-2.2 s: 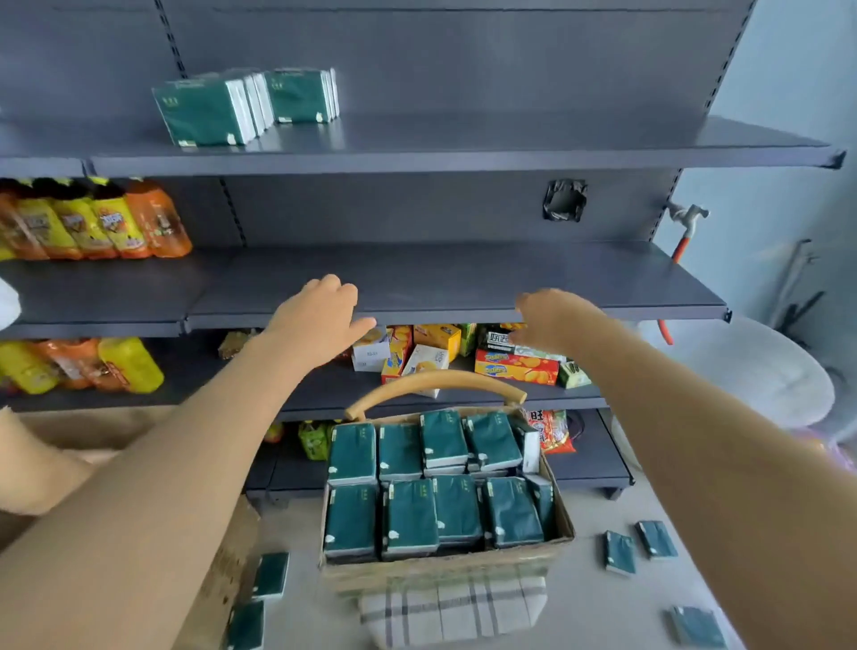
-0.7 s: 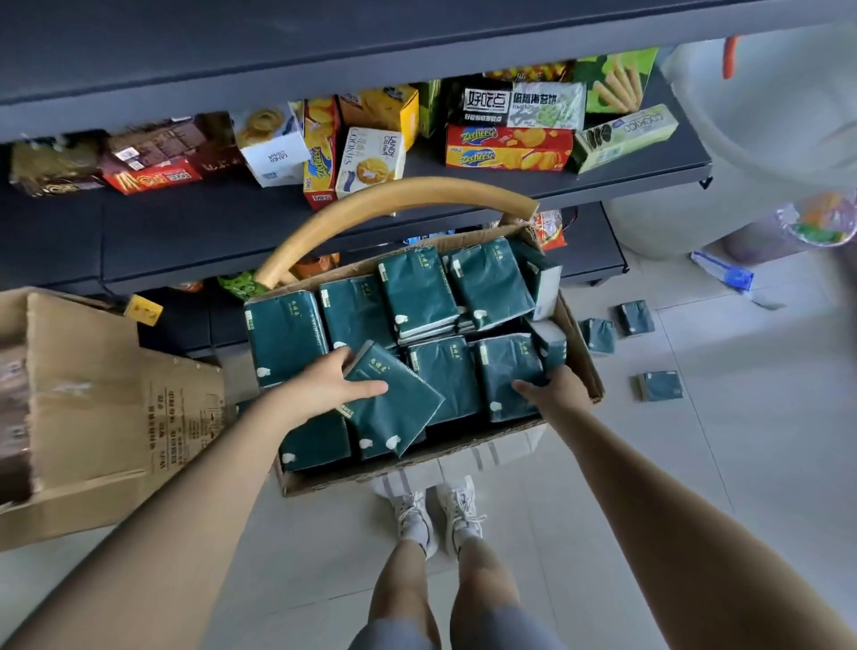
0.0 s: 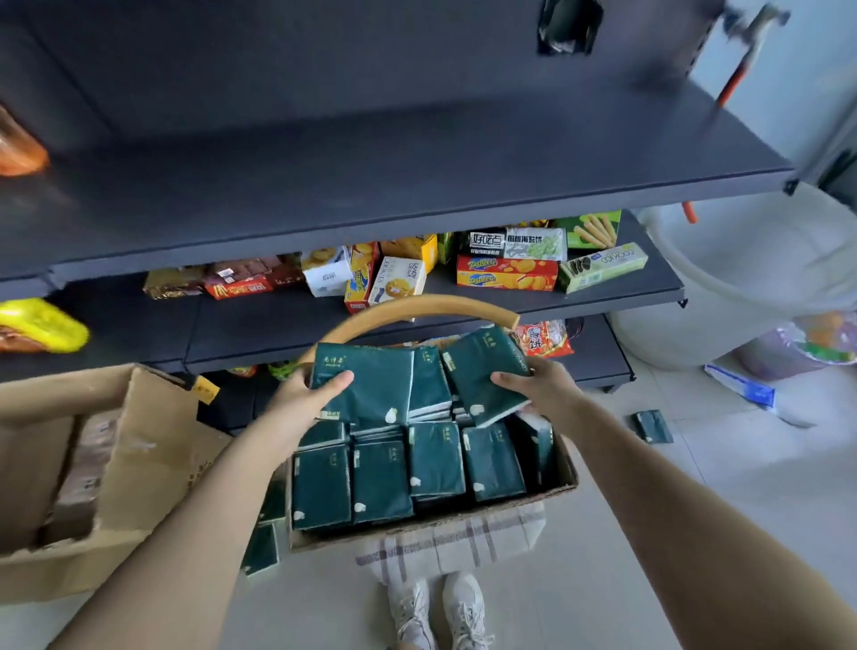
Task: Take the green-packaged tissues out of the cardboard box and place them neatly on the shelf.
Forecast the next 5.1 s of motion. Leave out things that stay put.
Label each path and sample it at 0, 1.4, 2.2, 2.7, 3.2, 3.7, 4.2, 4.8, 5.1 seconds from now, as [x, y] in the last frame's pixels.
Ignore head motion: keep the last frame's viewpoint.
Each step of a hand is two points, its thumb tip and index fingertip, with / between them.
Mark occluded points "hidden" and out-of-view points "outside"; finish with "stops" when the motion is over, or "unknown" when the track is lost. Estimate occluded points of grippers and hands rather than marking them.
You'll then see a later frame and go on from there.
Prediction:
green tissue pack: [363, 385] outside outside outside outside outside outside outside outside
green tissue pack: [486, 374] outside outside outside outside hidden hidden hidden hidden
left hand: [353, 365]/[336, 370] outside outside outside outside outside outside outside outside
right hand: [489, 377]/[500, 375] outside outside outside outside outside outside outside outside

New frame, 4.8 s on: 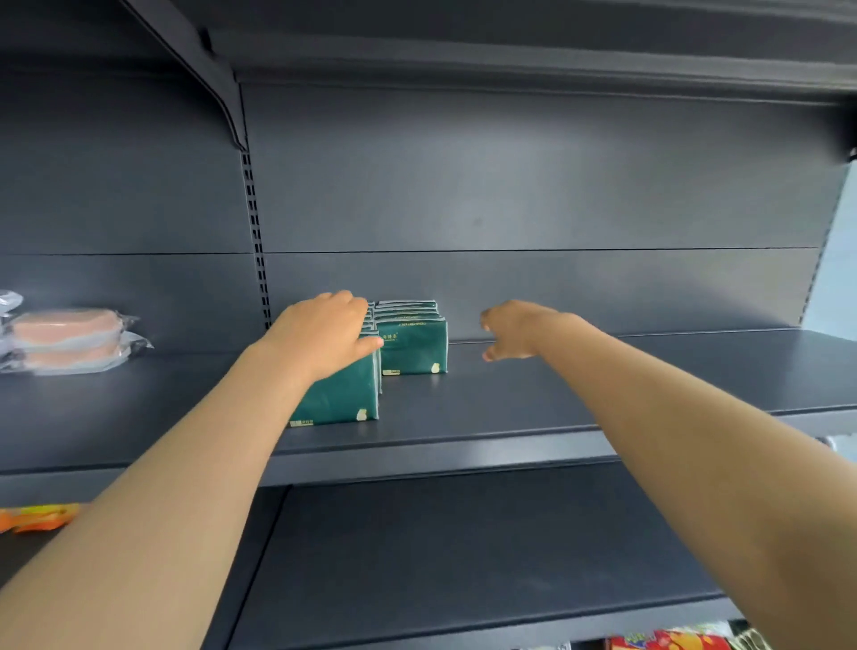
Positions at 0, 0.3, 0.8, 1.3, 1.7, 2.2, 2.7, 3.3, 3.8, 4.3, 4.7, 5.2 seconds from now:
green tissue pack: hidden hidden outside outside outside outside outside outside outside [707, 538] [392, 335] [320, 297]
green tissue pack: hidden hidden outside outside outside outside outside outside outside [706, 425] [505, 345] [419, 350]
left hand: [386, 332]/[359, 312] [417, 325]/[374, 297] outside/[770, 447] outside outside outside outside outside outside [641, 538]/[540, 472] [362, 340]/[340, 332] [308, 301]/[280, 293]
right hand: [483, 353]/[488, 327] [581, 331]/[585, 301] outside outside outside outside outside outside outside [772, 436]/[760, 439] [526, 347]/[537, 333] [422, 342]/[428, 312]

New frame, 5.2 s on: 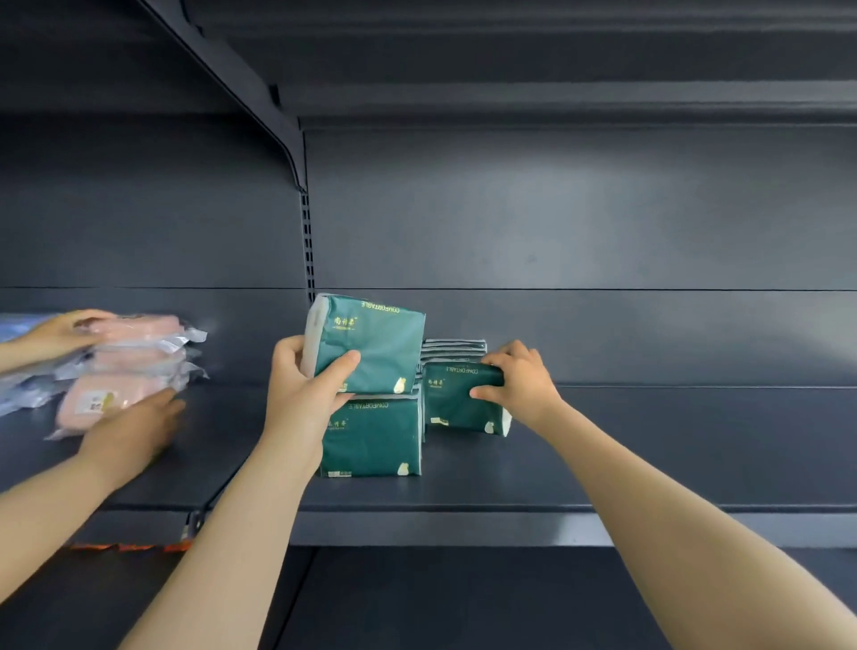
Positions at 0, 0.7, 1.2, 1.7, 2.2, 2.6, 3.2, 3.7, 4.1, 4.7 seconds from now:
green tissue pack: [366, 344] [382, 346] [470, 396] [473, 401] [461, 408] stops
left hand: [353, 347]/[325, 338] [366, 351]/[348, 349] [444, 402]/[432, 390] [420, 434]/[407, 360] [405, 450]/[401, 381] [420, 399]/[393, 347] [832, 346]/[708, 265] outside outside outside
right hand: [471, 389]/[478, 356] [471, 377]/[479, 351] [483, 378]/[486, 371] [486, 387]/[510, 390] [460, 413]/[493, 395] [518, 417]/[542, 393] outside outside outside outside

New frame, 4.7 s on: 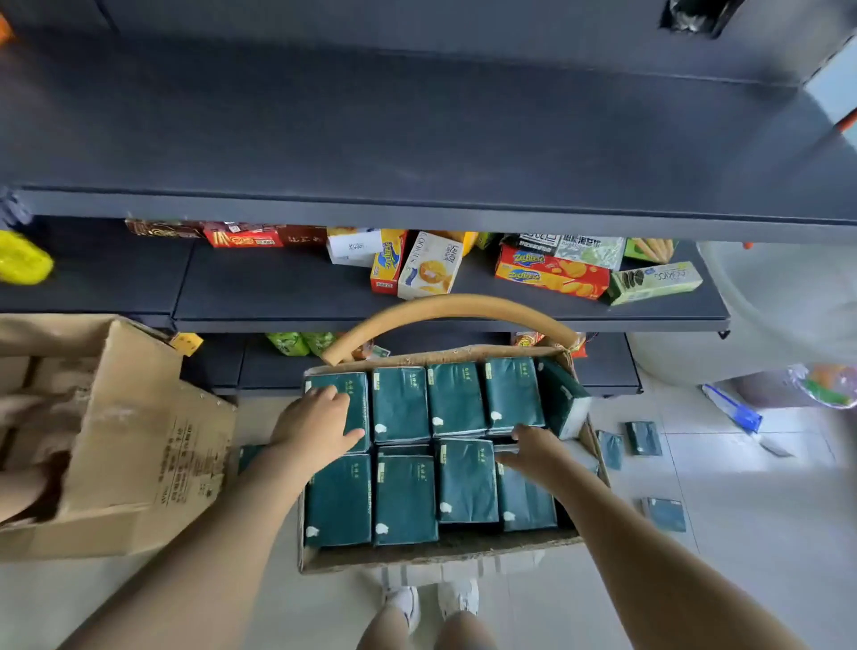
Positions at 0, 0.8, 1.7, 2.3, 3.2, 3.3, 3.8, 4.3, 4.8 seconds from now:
green tissue pack: [337, 409] [337, 410] [321, 393] outside hidden hidden hidden hidden hidden
green tissue pack: [467, 480] [468, 481] [463, 400] [530, 132] outside outside outside outside hidden
left hand: [367, 421]/[346, 398] [334, 395]/[301, 403] [314, 374]/[311, 387] outside unknown
right hand: [494, 452]/[514, 446] [459, 469]/[469, 469] [458, 371]/[467, 378] [508, 97]/[540, 76] unknown

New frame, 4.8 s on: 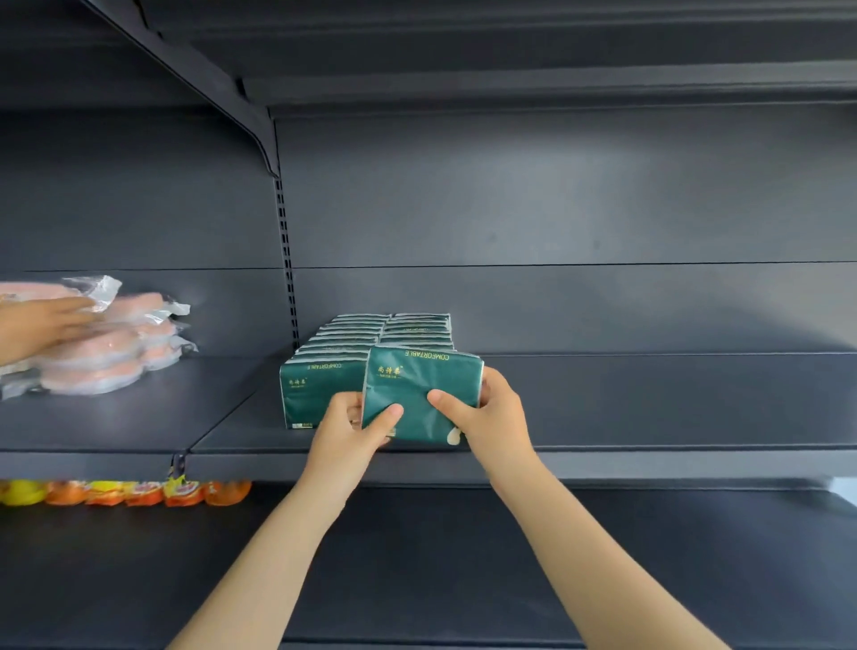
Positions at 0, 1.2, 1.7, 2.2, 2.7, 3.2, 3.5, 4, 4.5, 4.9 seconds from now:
left hand: [395, 404]/[376, 398] [365, 397]/[358, 339] [388, 310]/[365, 273] [773, 508]/[672, 417] outside outside outside outside outside outside
right hand: [432, 391]/[450, 374] [421, 404]/[456, 387] [533, 367]/[545, 331] outside outside outside outside outside outside outside

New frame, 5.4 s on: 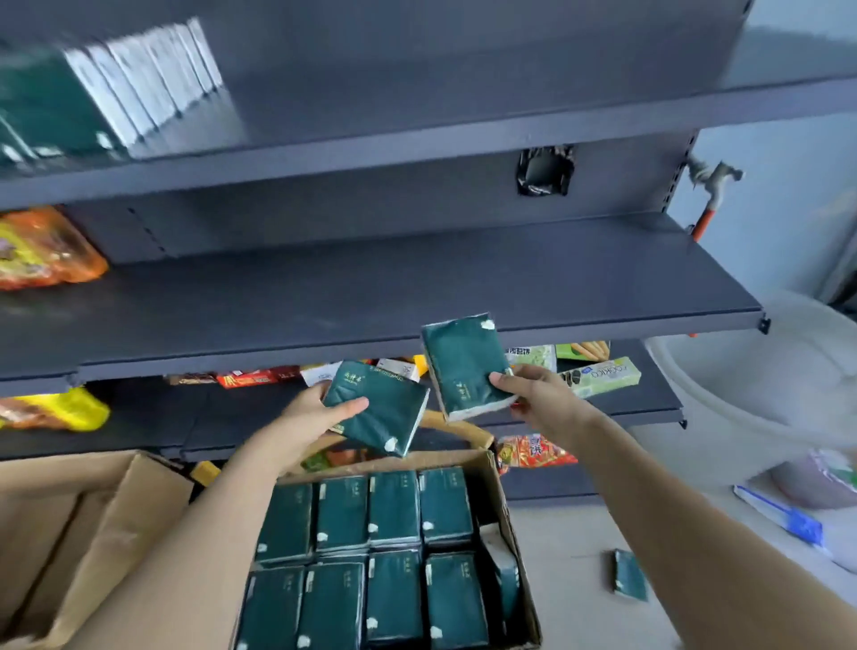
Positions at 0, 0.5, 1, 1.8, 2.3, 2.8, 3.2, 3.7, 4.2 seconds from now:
green tissue pack: [376, 406] [84, 316] outside outside outside outside outside outside outside
green tissue pack: [467, 366] [173, 241] outside outside outside [145, 18] [132, 14] outside outside
left hand: [369, 405]/[361, 395] [42, 313]/[47, 300] outside outside outside outside outside outside outside
right hand: [486, 380]/[492, 382] [252, 280]/[302, 185] outside/[99, 150] [181, 15]/outside [227, 36]/[235, 38] [246, 62]/[285, 45] [251, 63]/[274, 42] [251, 40]/[264, 53] outside

